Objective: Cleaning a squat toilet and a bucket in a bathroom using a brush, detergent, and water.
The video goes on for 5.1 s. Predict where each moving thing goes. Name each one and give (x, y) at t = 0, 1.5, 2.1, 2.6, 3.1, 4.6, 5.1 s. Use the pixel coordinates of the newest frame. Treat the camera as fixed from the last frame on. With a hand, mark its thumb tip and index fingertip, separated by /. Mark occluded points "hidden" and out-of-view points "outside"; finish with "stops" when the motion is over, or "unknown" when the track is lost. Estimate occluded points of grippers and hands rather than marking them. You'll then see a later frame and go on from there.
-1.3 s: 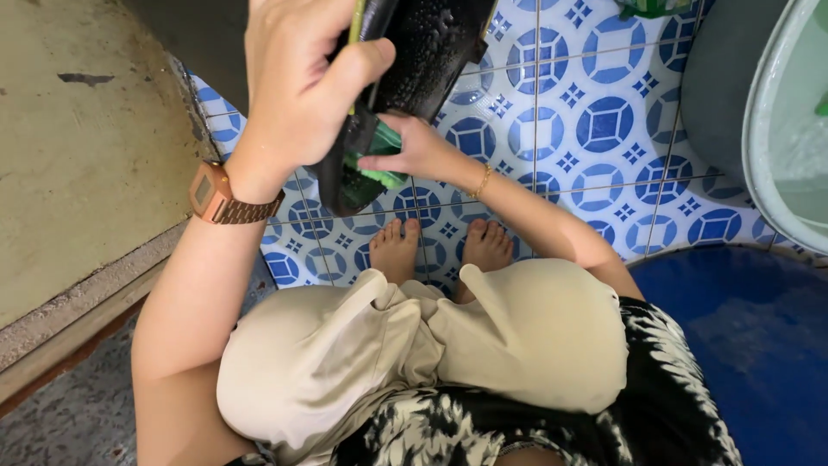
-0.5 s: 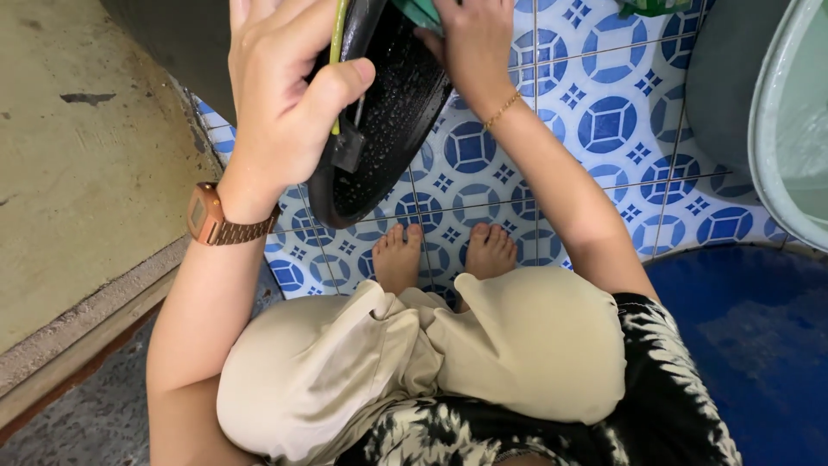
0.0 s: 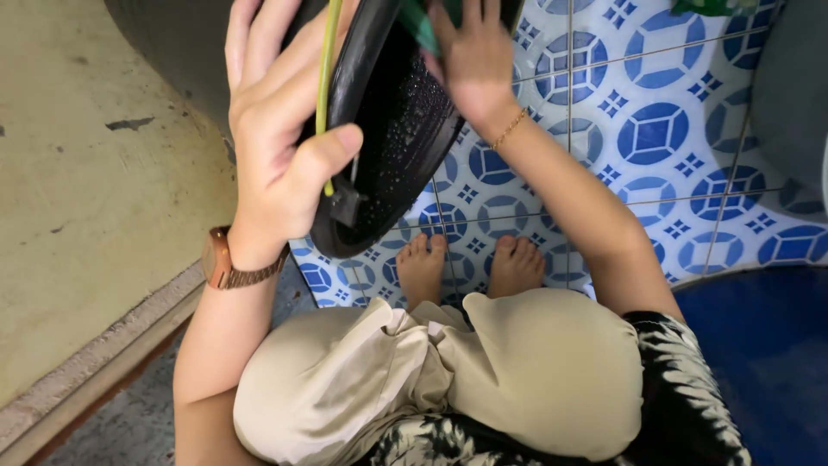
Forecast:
black plastic bucket: (330, 75) (353, 104) (394, 102) (383, 89) (337, 84) (274, 82) (222, 100)
green scrub brush: (420, 23) hidden hidden (427, 47) (415, 77) (414, 123) (392, 141)
left hand: (354, 132)/(366, 26) (363, 192)/(361, 116) (401, 186)/(408, 85) (395, 164)/(411, 54) (361, 142)/(381, 48) (307, 91)/(310, 41) (290, 79)/(267, 37)
right hand: (429, 77)/(431, 16) (342, 77)/(339, 56) (399, 48)/(400, 50) (439, 92)/(439, 35) (423, 121)/(427, 63) (411, 159)/(423, 104) (390, 160)/(395, 111)

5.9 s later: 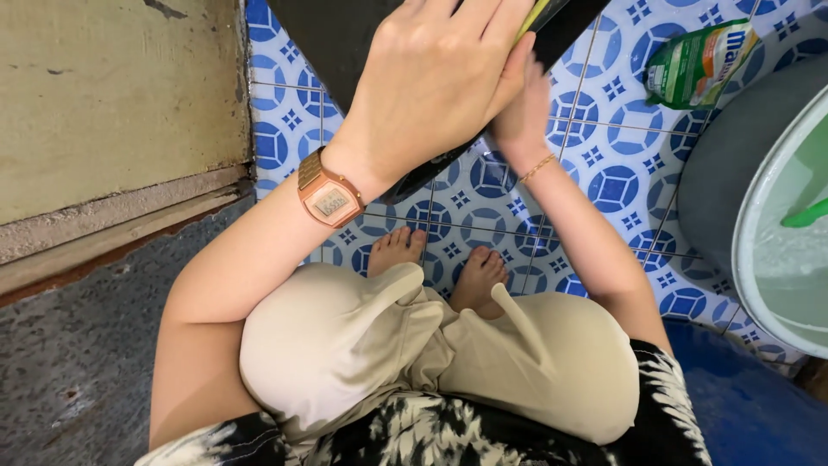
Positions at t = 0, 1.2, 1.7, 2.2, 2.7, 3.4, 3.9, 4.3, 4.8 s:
black plastic bucket: (420, 54) (481, 56) (523, 59) (501, 83) (509, 73) (532, 91) (563, 59) (559, 40) (517, 38)
green scrub brush: hidden (430, 162) (427, 158) (382, 181) (359, 172) (456, 82) (539, 74) (499, 110) (534, 82)
left hand: (524, 45)/outside (522, 57)/(549, 14) (522, 70)/(553, 15) (498, 112)/(496, 75) (508, 109)/(496, 69) (530, 109)/(529, 65) (550, 68)/(597, 9) (553, 44)/outside (549, 30)/(569, 1)
right hand: (478, 81)/(496, 58) (421, 160)/(430, 115) (415, 167)/(423, 134) (375, 186)/(377, 146) (345, 144)/(343, 132) (463, 107)/(465, 101) (513, 119)/(549, 70) (483, 143)/(513, 110) (515, 119)/(552, 87)

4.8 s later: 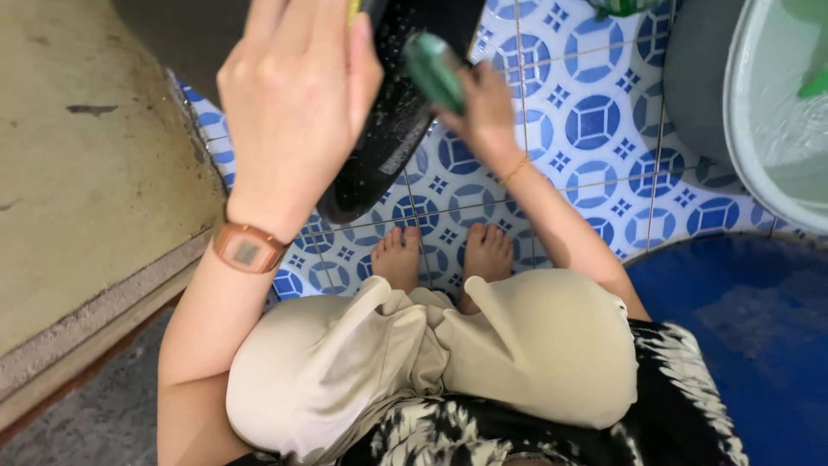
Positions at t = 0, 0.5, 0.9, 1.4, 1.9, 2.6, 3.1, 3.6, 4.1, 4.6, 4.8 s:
black plastic bucket: (317, 58) (307, 65) (306, 66) (307, 67) (335, 74) (340, 88) (339, 87) (353, 83) (357, 81) (361, 80) (375, 83)
green scrub brush: (436, 73) (421, 89) (400, 129) (416, 75) (375, 158) (369, 169) (390, 159) (392, 165) (376, 162) (357, 169) (404, 52)
left hand: (343, 37)/(343, 5) (354, 29)/(349, 8) (364, 15)/(354, 8) (353, 158)/(288, 106) (373, 89)/(332, 114) (382, 89)/(355, 72) (390, 56)/(384, 33) (397, 57)/(384, 45) (394, 72)/(372, 69) (378, 98)/(352, 99) (385, 111)/(358, 116)
right hand: (436, 113)/(453, 69) (420, 121)/(429, 72) (394, 157)/(401, 112) (419, 111)/(422, 55) (371, 177)/(385, 122) (374, 190)/(378, 148) (400, 181)/(403, 147) (401, 198)/(401, 163) (382, 189)/(385, 165) (366, 193)/(361, 163) (417, 84)/(411, 43)

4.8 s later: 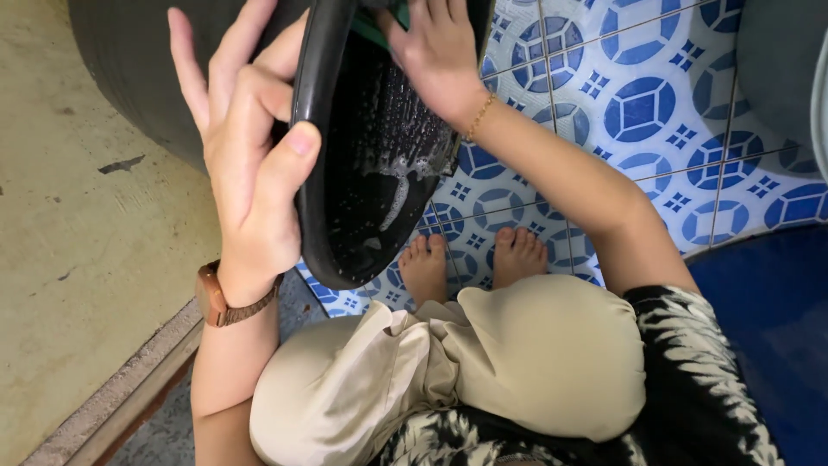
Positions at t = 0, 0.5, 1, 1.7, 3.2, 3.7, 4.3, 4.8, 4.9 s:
black plastic bucket: (298, 93) (306, 91) (331, 92) (332, 87) (300, 76) (278, 59) (271, 54) (255, 47) (251, 49)
green scrub brush: (382, 23) hidden hidden hidden (395, 34) (414, 10) (422, 77) (434, 57) (431, 61)
left hand: (307, 128)/(297, 131) (327, 136)/(308, 141) (353, 138)/(331, 145) (359, 121)/(348, 126) (334, 56)/(323, 58) (303, 34)/(296, 40) (302, 7)/outside outside outside
right hand: (404, 56)/(387, 11) (370, 71)/(369, 44) (367, 40)/(367, 37) (356, 41)/(363, 52) (411, 71)/(399, 15) (431, 58)/outside (431, 97)/(431, 35) (444, 98)/(436, 34) (440, 107)/(433, 39)

